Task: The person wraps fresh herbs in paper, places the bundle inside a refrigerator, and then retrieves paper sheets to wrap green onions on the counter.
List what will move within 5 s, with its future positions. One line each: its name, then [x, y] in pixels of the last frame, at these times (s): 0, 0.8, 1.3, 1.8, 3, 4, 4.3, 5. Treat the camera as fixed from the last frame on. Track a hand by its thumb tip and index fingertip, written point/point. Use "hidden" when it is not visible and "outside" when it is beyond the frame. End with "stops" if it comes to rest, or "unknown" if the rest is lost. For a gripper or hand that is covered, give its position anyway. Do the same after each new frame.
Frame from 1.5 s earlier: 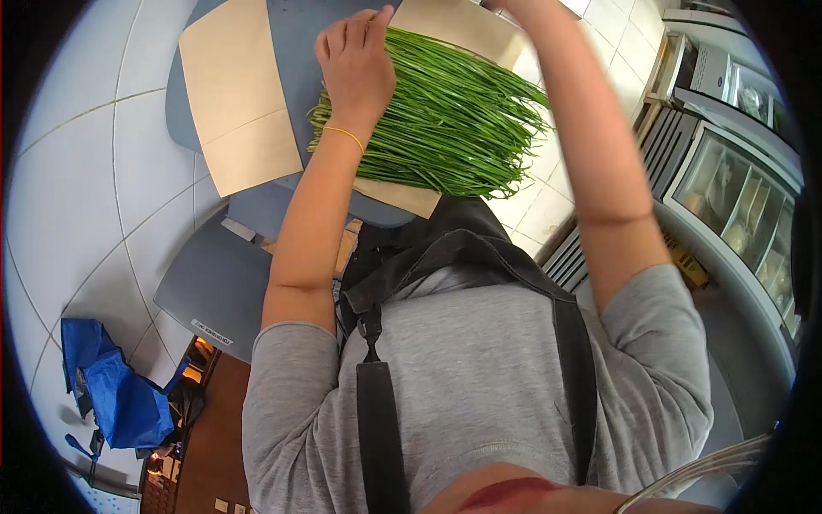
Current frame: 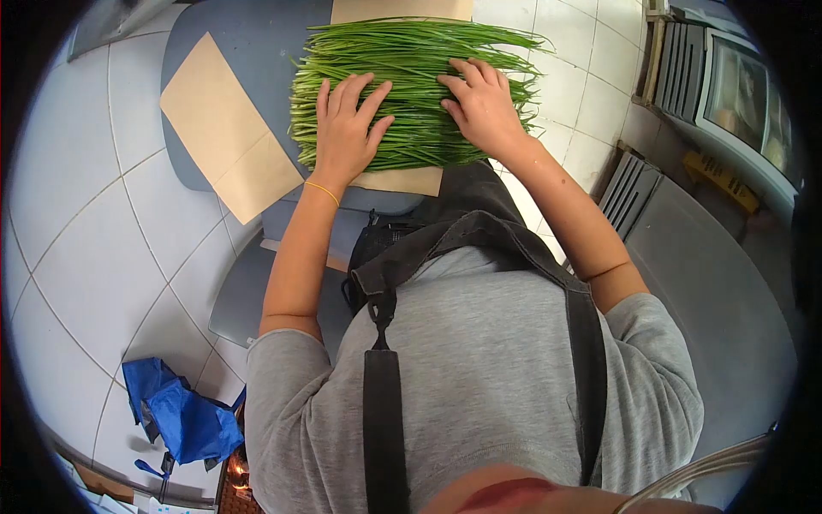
left hand: [391, 117]/[390, 82] [397, 86]/[379, 53] [387, 94]/[370, 60] [382, 100]/[369, 67] [372, 114]/[363, 77] [365, 95]/[350, 73] [363, 95]/[348, 76] [338, 37]/[340, 23]
right hand: [447, 101]/[442, 73] [437, 71]/[425, 47] [432, 65]/[420, 53] [404, 45]/[399, 28] [385, 62]/[377, 57] [381, 40]/[371, 37] [379, 41]/[373, 33] [385, 28]/[377, 22]

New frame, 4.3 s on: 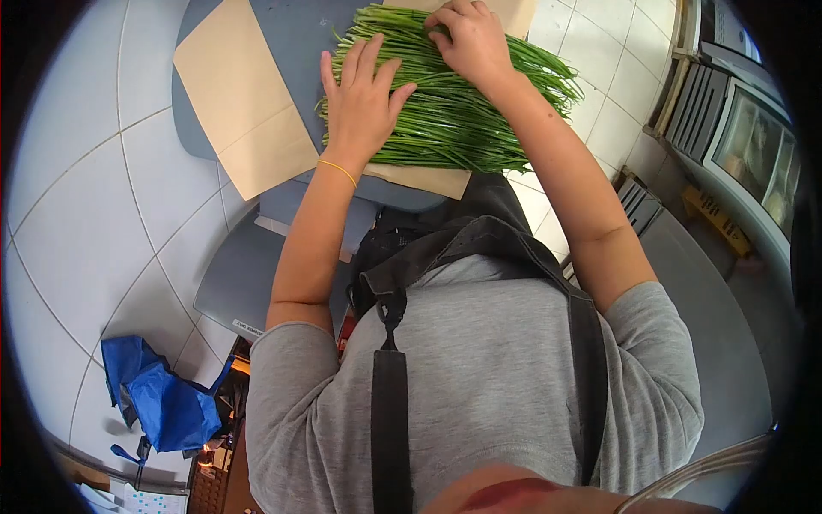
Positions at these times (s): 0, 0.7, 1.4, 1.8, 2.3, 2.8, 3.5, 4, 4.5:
left hand: [410, 84]/[397, 60] [392, 17]/[399, 4] [393, 10]/[395, 4] [394, 11]/[393, 6] [394, 10]/outside [395, 11]/[394, 3] [396, 8]/[393, 0] [385, 7]/[384, 2] [436, 47]/[435, 35]
right hand: [434, 31]/[430, 22] [442, 19]/[434, 11] [425, 18]/[422, 8] [596, 95]/[600, 91] [496, 28]/[489, 20] [448, 32]/[440, 25] [411, 11]/outside [523, 49]/[524, 41] [544, 72]/[547, 65]

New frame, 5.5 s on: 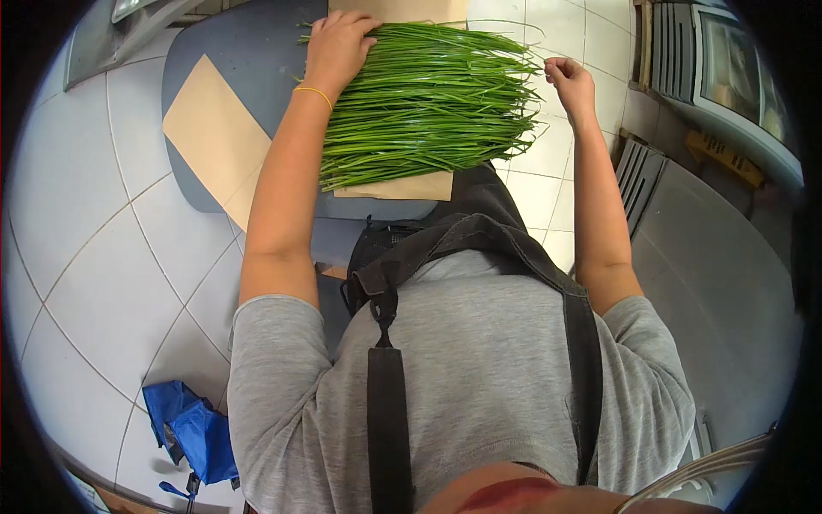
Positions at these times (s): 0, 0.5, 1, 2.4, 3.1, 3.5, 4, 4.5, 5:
left hand: [375, 37]/[377, 24] [413, 73]/[406, 71] [390, 53]/[393, 41] [382, 167]/[384, 144] [374, 161]/[379, 142] [374, 182]/[376, 160] [391, 182]/[398, 147] [393, 169]/[398, 139] [404, 116]/[412, 103]
right hand: [549, 66]/[546, 62] [559, 73]/[558, 57] [495, 39]/[480, 24] [441, 172]/[422, 139] [444, 160]/[416, 140] [445, 175]/[424, 154] [479, 146]/[458, 124] [561, 153]/[552, 142] [469, 106]/[463, 99]

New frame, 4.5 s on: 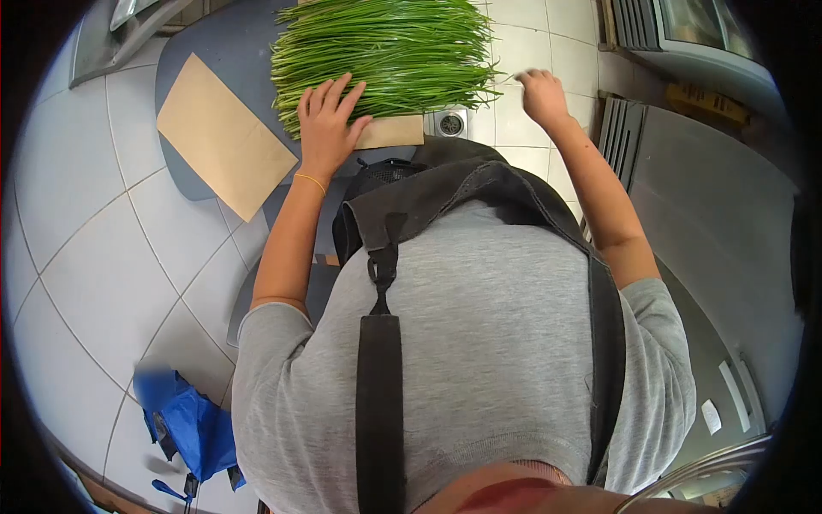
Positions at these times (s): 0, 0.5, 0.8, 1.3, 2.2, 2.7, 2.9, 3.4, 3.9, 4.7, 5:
bunch of green onions: [383, 57] [384, 56] [386, 54] [387, 53] [382, 56] [366, 53] [362, 54] [373, 42] [374, 43] [381, 62] [377, 62]
brown paper sheet: [367, 64] [367, 64] [367, 64] [367, 64] [363, 74] [361, 68] [361, 62] [368, 65] [357, 65] [358, 79] [356, 78]
left hand: [365, 114]/[365, 82] [370, 68]/[376, 56] [371, 68]/[374, 55] [369, 70]/[368, 54] [361, 149]/[362, 136] [354, 141]/[353, 134] [348, 114]/[345, 108] [352, 106]/[352, 85] [335, 99]/[353, 68] [348, 122]/[341, 97] [342, 107]/[333, 88]
right hand: [528, 88]/[517, 81] [428, 54]/[421, 48] [462, 51]/[455, 47] [435, 55]/[434, 49] [537, 87]/[529, 76] [375, 101]/[366, 75] [371, 112]/[365, 75] [374, 67]/[377, 65] [376, 74]/[364, 57] [382, 106]/[375, 86] [380, 94]/[361, 70]

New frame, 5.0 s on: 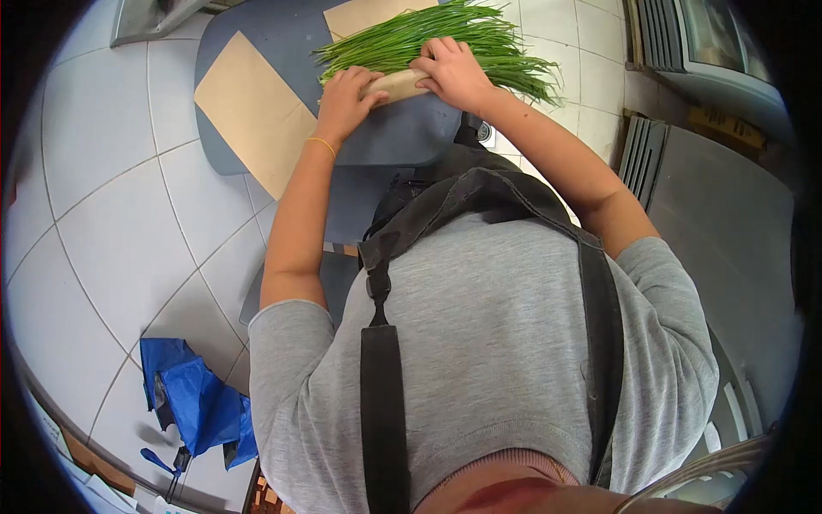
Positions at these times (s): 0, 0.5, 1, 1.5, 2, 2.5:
bunch of green onions: [421, 58] [413, 52] [405, 45] [402, 37] stops
brown paper sheet: [398, 72] [389, 63] [387, 48] [382, 32] [378, 29] [386, 32]
left hand: [386, 96]/[380, 77] [379, 75]/[369, 60] [378, 87]/[370, 53] [369, 61]/[364, 33] [371, 65]/[363, 25] [370, 67]/[361, 24]
right hand: [423, 88]/[408, 62] [414, 75]/[388, 55] [410, 73]/[382, 42] [406, 58]/[374, 25] [401, 58]/[365, 18] [405, 51]/[369, 24]

